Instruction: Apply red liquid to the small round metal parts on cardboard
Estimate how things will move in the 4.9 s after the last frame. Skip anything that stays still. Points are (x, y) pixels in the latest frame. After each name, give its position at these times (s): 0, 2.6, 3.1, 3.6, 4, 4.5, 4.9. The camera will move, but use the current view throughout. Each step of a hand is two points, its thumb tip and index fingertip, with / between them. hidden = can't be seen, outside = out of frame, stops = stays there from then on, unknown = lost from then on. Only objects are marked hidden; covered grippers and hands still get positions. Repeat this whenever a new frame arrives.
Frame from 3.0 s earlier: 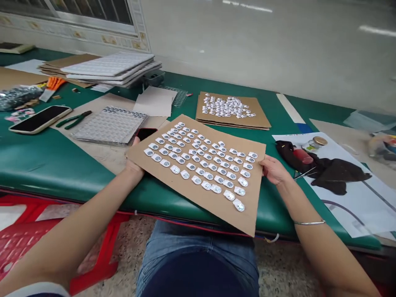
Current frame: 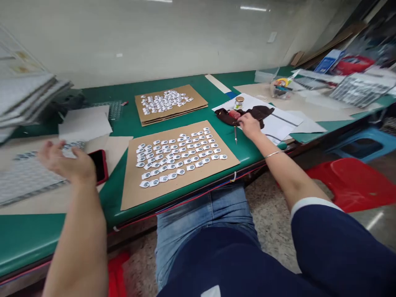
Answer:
thin metal pick tool with yellow end: (236, 134) (236, 134) (236, 134) (239, 140) (234, 135) (188, 123) (174, 117)
dark metal tweezers: (239, 123) (158, 125) stops
right hand: (239, 122)/(239, 120) (223, 135)/(223, 133) (238, 130)/(239, 130) (242, 141)/(243, 138) (237, 137)/(236, 136) (214, 117)/(213, 117) (234, 110)/(239, 109)

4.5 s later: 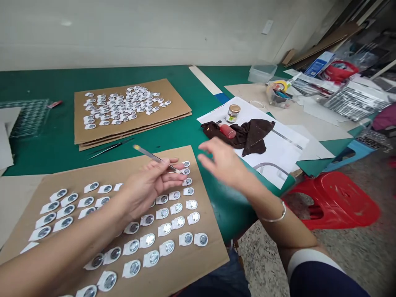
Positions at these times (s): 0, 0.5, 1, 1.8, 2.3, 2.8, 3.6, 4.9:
red squeeze bottle: (228, 131) (231, 123) (258, 86) (210, 130) (204, 138) (201, 139) (191, 147) (191, 148)
thin metal pick tool with yellow end: (157, 159) (129, 153) (151, 162) (165, 172) (170, 174) (173, 176) (181, 197) (178, 196)
left hand: (172, 160)/(180, 161) (140, 156)/(150, 149) (175, 159)/(177, 153) (181, 169)/(184, 167) (184, 170)/(186, 170) (183, 172)/(186, 173) (186, 178)/(188, 184) (185, 178)/(188, 185)
right hand: (202, 153)/(200, 148) (230, 128)/(236, 124) (277, 93)/(247, 86) (208, 122)/(206, 130) (199, 131)/(197, 137) (195, 134)/(198, 141) (181, 150)/(187, 150) (183, 150)/(188, 154)

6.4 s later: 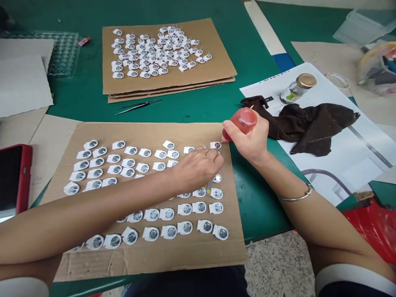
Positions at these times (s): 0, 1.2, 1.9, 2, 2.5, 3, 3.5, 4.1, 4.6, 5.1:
red squeeze bottle: (240, 124) (255, 133) (251, 134) (251, 134) (251, 137) (251, 137) (250, 137) (249, 138) stops
thin metal pick tool with yellow end: (211, 181) (200, 149) (200, 151) (200, 151) (201, 151) (202, 150) (202, 149) (201, 147) (197, 140) (197, 138)
left hand: (208, 160)/(212, 165) (211, 150)/(214, 154) (213, 150)/(214, 155) (212, 150)/(214, 154) (211, 151)/(212, 155) (210, 150)/(213, 154) (212, 151)/(213, 154) (214, 150)/(213, 153) (214, 147)/(212, 149) (213, 146)/(212, 148)
right hand: (223, 125)/(230, 127) (239, 133)/(245, 130) (235, 134)/(242, 131) (234, 136)/(242, 132) (231, 139)/(240, 136) (233, 138)/(241, 136) (233, 138)/(240, 136) (232, 140)/(239, 136) (230, 141)/(237, 136) (229, 142)/(235, 136)

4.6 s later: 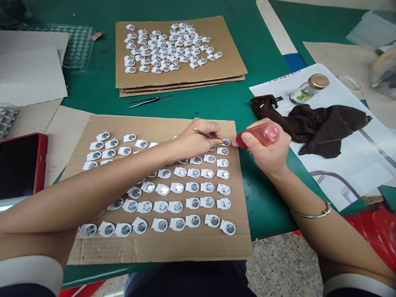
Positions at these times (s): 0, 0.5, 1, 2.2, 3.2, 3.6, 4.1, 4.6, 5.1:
thin metal pick tool with yellow end: (207, 135) (207, 133) (207, 133) (210, 184) (215, 196) stops
left hand: (224, 143)/(222, 145) (223, 142)/(221, 144) (224, 141)/(222, 143) (216, 166)/(218, 168) (219, 167)/(221, 171) stops
right hand: (242, 137)/(247, 133) (241, 137)/(246, 133) (249, 132)/(252, 129) unknown

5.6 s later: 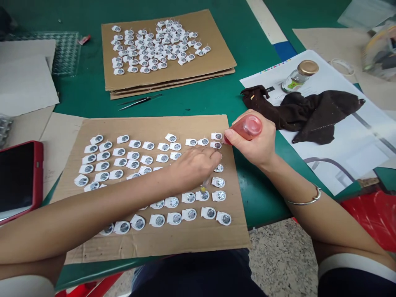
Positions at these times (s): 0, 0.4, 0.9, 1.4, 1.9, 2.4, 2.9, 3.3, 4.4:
red squeeze bottle: (244, 130) (254, 126) (249, 128) (247, 128) (246, 131) (247, 131) (247, 131) (246, 132) (243, 133)
thin metal pick tool with yellow end: (205, 181) (202, 173) (201, 173) (201, 172) (201, 161) (199, 156) (199, 156) (198, 152) (196, 143)
left hand: (206, 162)/(211, 164) (207, 159)/(211, 160) (209, 158)/(210, 160) (206, 159)/(209, 161) (209, 155)/(213, 157) (211, 153)/(213, 157) (211, 153)/(214, 156) (211, 151)/(214, 154) (213, 148)/(213, 149)
right hand: (224, 134)/(235, 129) (233, 129)/(242, 127) (229, 131)/(239, 128) (228, 131)/(238, 129) (227, 134)/(236, 131) (227, 135)/(237, 131) (226, 137)/(236, 131) stops

